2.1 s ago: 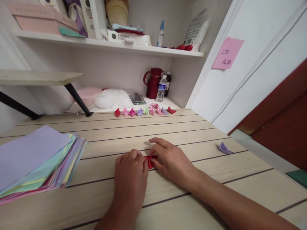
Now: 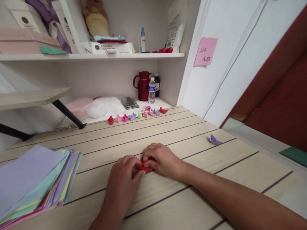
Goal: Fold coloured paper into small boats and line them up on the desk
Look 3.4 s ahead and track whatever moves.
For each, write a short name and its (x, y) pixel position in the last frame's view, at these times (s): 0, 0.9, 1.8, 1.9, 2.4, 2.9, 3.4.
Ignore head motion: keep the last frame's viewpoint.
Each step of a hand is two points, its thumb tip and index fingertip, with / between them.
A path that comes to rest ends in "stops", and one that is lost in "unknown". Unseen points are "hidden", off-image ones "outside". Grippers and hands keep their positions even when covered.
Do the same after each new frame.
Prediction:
red paper boat: (144, 166) (145, 165) (141, 159) (141, 159) (140, 159) (142, 157) (140, 156)
left hand: (139, 171)/(142, 168) (145, 167)/(144, 173) (140, 162)/(138, 165) (139, 161)/(136, 160) (138, 164)/(135, 159) (138, 164)/(139, 163) (136, 164)/(138, 164)
right hand: (147, 164)/(144, 166) (148, 167)/(151, 167) (143, 158)/(147, 157) (144, 159)/(145, 154) (146, 163)/(144, 152) (145, 162)/(147, 155) (148, 159)/(148, 152)

